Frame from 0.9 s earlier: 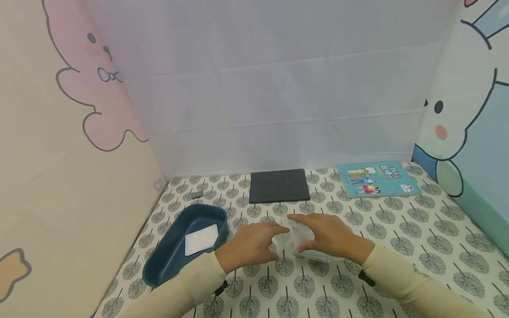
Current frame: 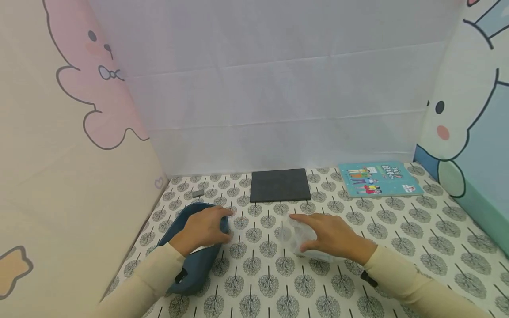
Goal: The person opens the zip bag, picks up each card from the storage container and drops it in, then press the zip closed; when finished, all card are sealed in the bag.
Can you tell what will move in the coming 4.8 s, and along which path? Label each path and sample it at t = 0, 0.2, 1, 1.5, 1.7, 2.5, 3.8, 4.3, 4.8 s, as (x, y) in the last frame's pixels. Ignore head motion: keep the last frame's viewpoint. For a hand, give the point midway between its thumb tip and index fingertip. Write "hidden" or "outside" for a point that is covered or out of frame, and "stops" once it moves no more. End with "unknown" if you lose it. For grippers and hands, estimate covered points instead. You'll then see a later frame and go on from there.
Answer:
white paper card: (200, 247) (200, 247) (206, 236) (208, 235) (208, 235) (209, 235) (206, 226) (218, 225) (230, 226)
left hand: (230, 227) (222, 229) (208, 236) (203, 239) (202, 242) (202, 244) (199, 230) (211, 228) (224, 228)

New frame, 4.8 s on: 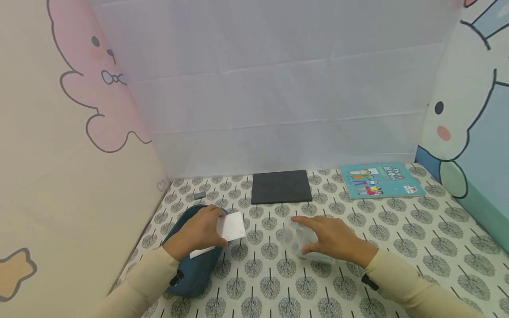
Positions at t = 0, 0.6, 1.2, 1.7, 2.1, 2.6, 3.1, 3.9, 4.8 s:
white paper card: (231, 227) (250, 228) (269, 233) (278, 236) (285, 238) (286, 239) hidden hidden hidden
left hand: (226, 230) (245, 236) (263, 240) (271, 243) (276, 246) (281, 239) (277, 244) (234, 223) (210, 232)

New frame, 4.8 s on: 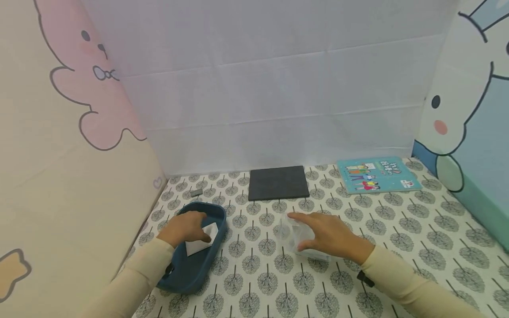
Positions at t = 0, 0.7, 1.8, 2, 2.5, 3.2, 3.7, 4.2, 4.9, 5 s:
white paper card: (202, 239) (207, 234) (206, 229) (205, 226) (201, 216) (236, 222) (255, 222) (271, 231) (280, 237) (281, 237)
left hand: (207, 229) (201, 247) (200, 239) (198, 235) (194, 225) (230, 223) (251, 231) (265, 241) (272, 247) (273, 247)

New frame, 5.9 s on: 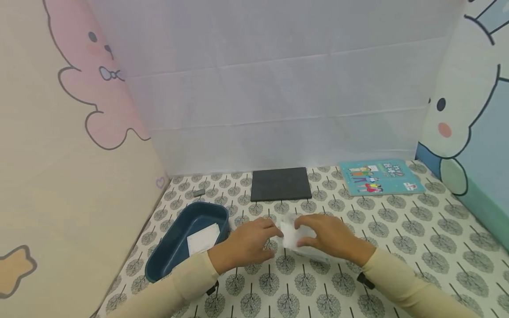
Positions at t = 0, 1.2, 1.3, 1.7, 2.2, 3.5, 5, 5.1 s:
white paper card: (204, 238) (204, 238) (204, 238) (204, 238) (204, 238) (209, 233) (209, 216) (213, 217)
left hand: (277, 246) (235, 228) (232, 228) (220, 224) (207, 231) (204, 244) (204, 221) (207, 221)

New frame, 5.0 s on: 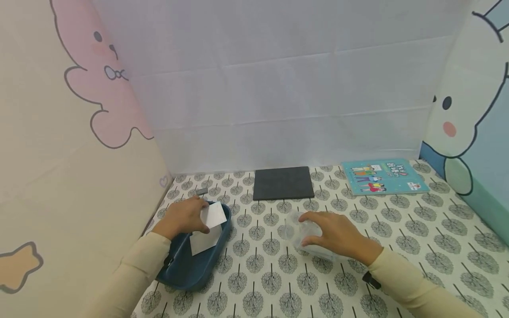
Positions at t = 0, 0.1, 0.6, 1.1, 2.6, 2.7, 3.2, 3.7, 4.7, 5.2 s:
white paper card: (212, 216) (216, 217) (241, 217) (262, 221) (284, 234) (286, 234) hidden hidden hidden hidden
left hand: (206, 220) (210, 219) (238, 220) (259, 224) (277, 240) (279, 240) (283, 239) (246, 222) (205, 241) (204, 246)

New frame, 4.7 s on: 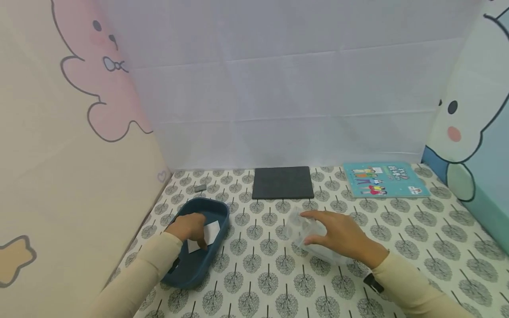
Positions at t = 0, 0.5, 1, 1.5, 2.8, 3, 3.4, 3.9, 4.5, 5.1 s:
white paper card: (205, 236) (207, 235) (208, 234) (207, 233) (216, 214) (223, 213) (246, 218) (272, 224) (286, 233) (293, 237)
left hand: (203, 239) (200, 243) (201, 242) (199, 241) (205, 218) (213, 215) (237, 219) (263, 226) (276, 236) (281, 244)

